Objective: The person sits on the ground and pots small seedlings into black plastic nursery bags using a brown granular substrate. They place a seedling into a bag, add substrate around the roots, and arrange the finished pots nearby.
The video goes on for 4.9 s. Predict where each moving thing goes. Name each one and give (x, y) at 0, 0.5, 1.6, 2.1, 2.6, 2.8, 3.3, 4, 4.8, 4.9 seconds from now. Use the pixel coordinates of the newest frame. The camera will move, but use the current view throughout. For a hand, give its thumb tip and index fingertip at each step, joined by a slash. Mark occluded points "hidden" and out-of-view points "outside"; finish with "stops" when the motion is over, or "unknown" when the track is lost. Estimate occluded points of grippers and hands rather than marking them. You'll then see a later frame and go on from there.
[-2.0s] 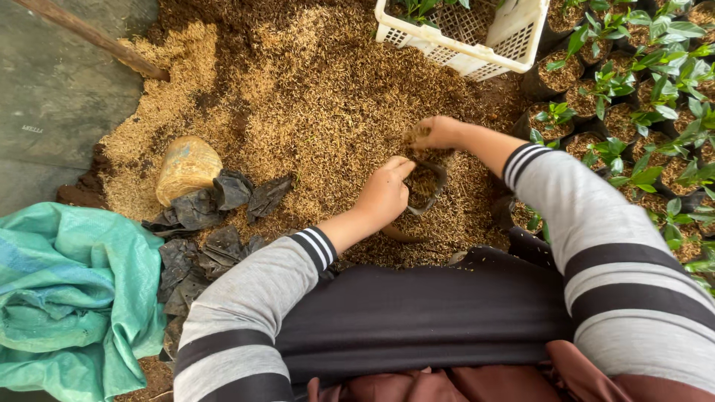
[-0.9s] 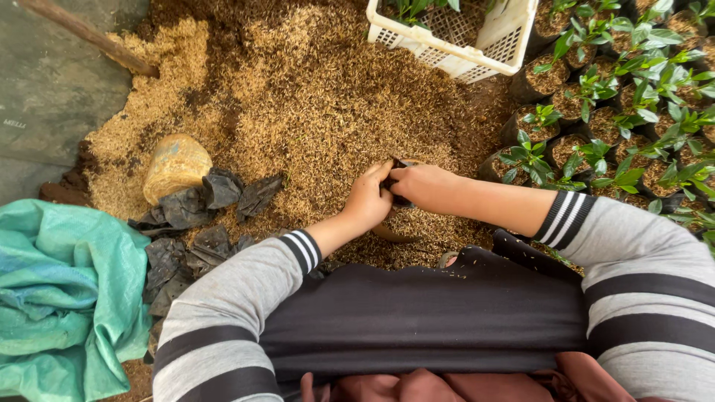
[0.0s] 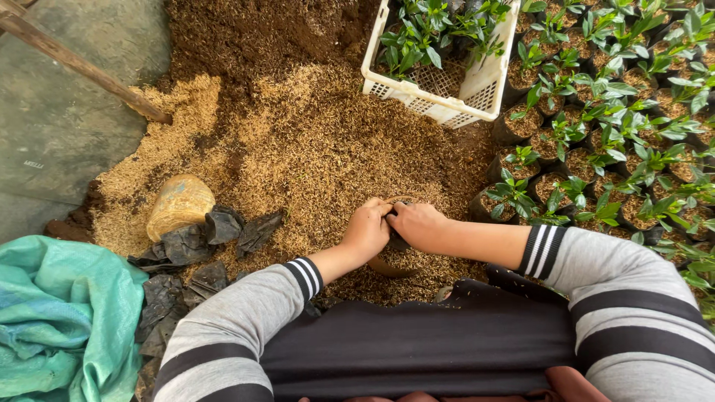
leafy seedling with root ball: hidden hidden hidden hidden hidden (411, 59) (407, 73) (460, 65) (389, 137) (381, 135)
small black plastic seedling sleeve: hidden hidden hidden hidden hidden hidden hidden (449, 85) (405, 152) (408, 150)
left hand: (383, 218)/(393, 209) (381, 225)/(393, 205) (387, 234)/(393, 218) (387, 246)/(386, 251) (379, 246)/(381, 248) (380, 249)/(382, 250) (359, 251)/(373, 242) (398, 208)/(404, 192) (416, 168)/(394, 144) (414, 163)/(388, 139)
right hand: (407, 230)/(399, 219) (404, 222)/(403, 214) (417, 242)/(406, 236) (426, 254)/(423, 251) (416, 211)/(414, 207) (432, 93)/(432, 91) (412, 73)/(421, 75) (469, 77)/(478, 73) (418, 131)/(395, 149) (418, 129)/(399, 139)

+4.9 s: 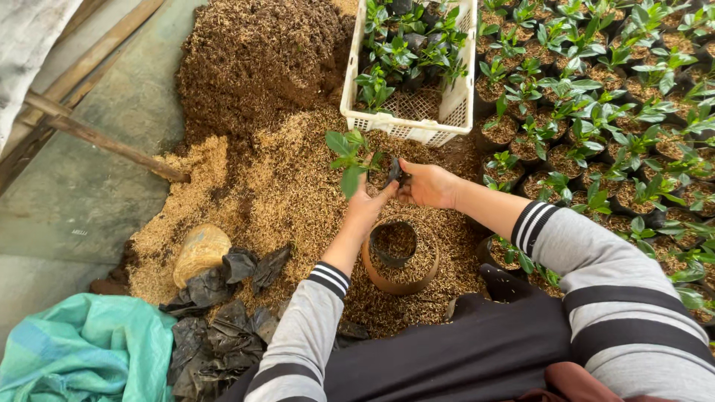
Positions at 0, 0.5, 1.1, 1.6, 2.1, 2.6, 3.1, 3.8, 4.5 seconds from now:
leafy seedling with root ball: (364, 164) (350, 182) (351, 192) (363, 188) (358, 186) (359, 187) (356, 190) stops
small black plastic seedling sleeve: (390, 173) (378, 183) (381, 188) (388, 187) (385, 186) (385, 186) (380, 192) stops
left hand: (397, 184)/(374, 167) (374, 168)/(371, 163) (358, 170)/(370, 173) (363, 170)/(378, 171) (354, 171)/(376, 172) (353, 174)/(376, 175) (351, 176)/(376, 175) (349, 178)/(372, 173) (355, 183)/(368, 170)
right hand: (393, 153)/(380, 165) (382, 196)/(381, 168) (384, 205)/(377, 173) (383, 206)/(375, 175) (385, 201)/(373, 173) (385, 200)/(375, 173) (387, 203)/(375, 178) (380, 199)/(381, 176) (385, 197)/(382, 169)

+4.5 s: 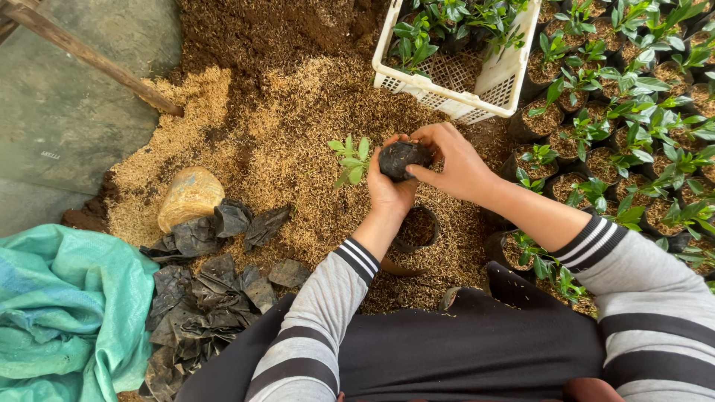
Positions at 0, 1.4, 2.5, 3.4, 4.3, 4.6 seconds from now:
small black plastic seedling sleeve: (403, 160) (410, 159) (416, 149) (416, 161) (410, 131) (431, 135)
left hand: (376, 149)/(395, 137) (387, 146)/(407, 133) (397, 145)/(420, 133) (384, 146)/(406, 127) (378, 153)/(397, 138) (358, 152)/(369, 134)
right hand: (413, 172)/(416, 140) (422, 164)/(412, 138) (431, 141)/(426, 130) (431, 144)/(425, 134) (423, 114)/(422, 107) (430, 126)/(431, 114)

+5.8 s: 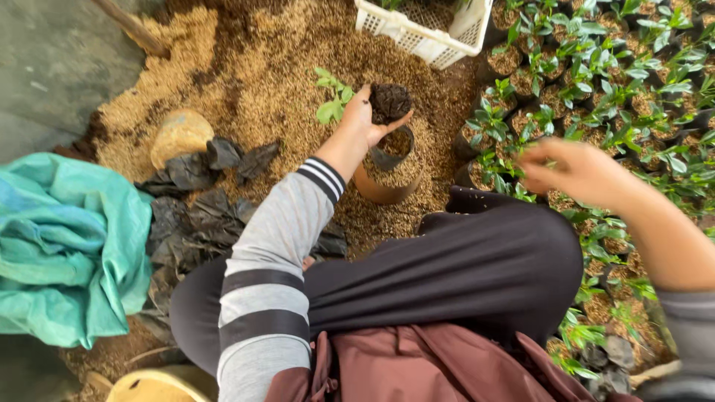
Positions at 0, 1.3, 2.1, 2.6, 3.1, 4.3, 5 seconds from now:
leafy seedling with root ball: (371, 103) (378, 111) (383, 115) (391, 117) (381, 118) stops
left hand: (368, 84)/(390, 85) (393, 113)/(394, 109) (400, 117)/(394, 139) (403, 130)/(399, 132) (400, 123)/(406, 114) (395, 131)/(388, 123) (392, 132)/(388, 123)
right hand: (533, 172)/(529, 164) (391, 155)/(399, 123) (396, 169)/(399, 135) (414, 147)/(409, 123) (396, 148)/(398, 140) (405, 141)/(401, 135) (405, 173)/(399, 151)

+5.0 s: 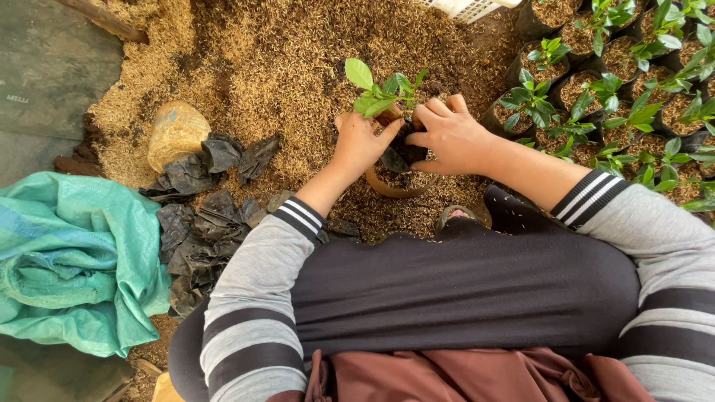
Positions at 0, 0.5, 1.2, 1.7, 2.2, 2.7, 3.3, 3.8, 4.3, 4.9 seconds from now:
open black nursery bag: (402, 152) (406, 154) (409, 160) (411, 160) (412, 158) (411, 153) (411, 161) stops
leafy seedling with root ball: (391, 105) (402, 112) (401, 130) (405, 136) (405, 137) (403, 132) (402, 135) (400, 137) (400, 139) (404, 144)
green leafy sprig: hidden hidden hidden (403, 108) (403, 109) (475, 93) (438, 139) (426, 146) stops
left hand: (402, 124)/(397, 111) (407, 133)/(404, 121) (406, 145)/(409, 130) (403, 154)/(407, 130) (406, 151)/(410, 133) (405, 140)/(404, 130) (405, 152)/(405, 131) (402, 152)/(406, 131) (405, 149)/(406, 136) (401, 161)/(407, 138)
right hand: (420, 171)/(412, 144) (422, 172)/(412, 148) (420, 162)/(420, 139) (425, 147)/(416, 134) (435, 159)/(431, 146) (450, 142)/(445, 136) (424, 157)/(422, 142) (427, 164)/(413, 145) (420, 160)/(419, 143) (422, 153)/(424, 142)

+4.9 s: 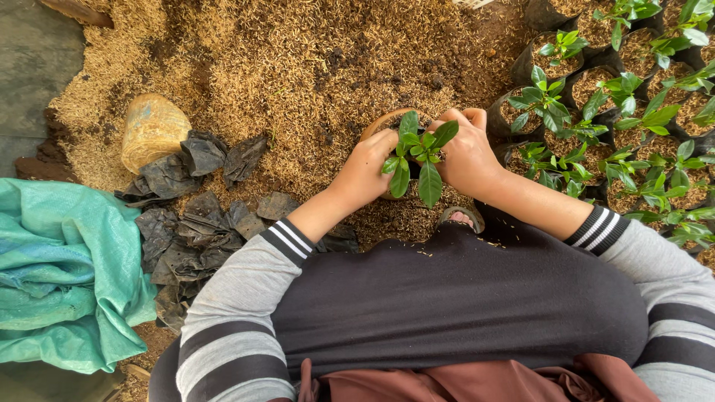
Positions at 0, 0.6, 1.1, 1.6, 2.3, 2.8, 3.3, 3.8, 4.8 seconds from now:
green leafy sprig: (431, 152) (430, 150) (431, 156) (431, 156) (430, 155) (431, 159) (430, 155) (424, 151) (431, 138)
left hand: (401, 167)/(408, 144) (403, 162)/(403, 138) (403, 168)/(410, 147) (410, 165)/(412, 148) (400, 158)/(400, 152) (391, 158)/(395, 137) (395, 162)/(403, 154) (394, 157)/(397, 157) (389, 171)/(392, 159)
right hand: (423, 158)/(426, 147) (424, 161)/(424, 147) (426, 159)/(431, 142) (425, 175)/(422, 134) (440, 156)/(435, 157) (431, 154)/(420, 140) (440, 153)/(419, 136) (435, 149)/(433, 152) (428, 159)/(428, 137)

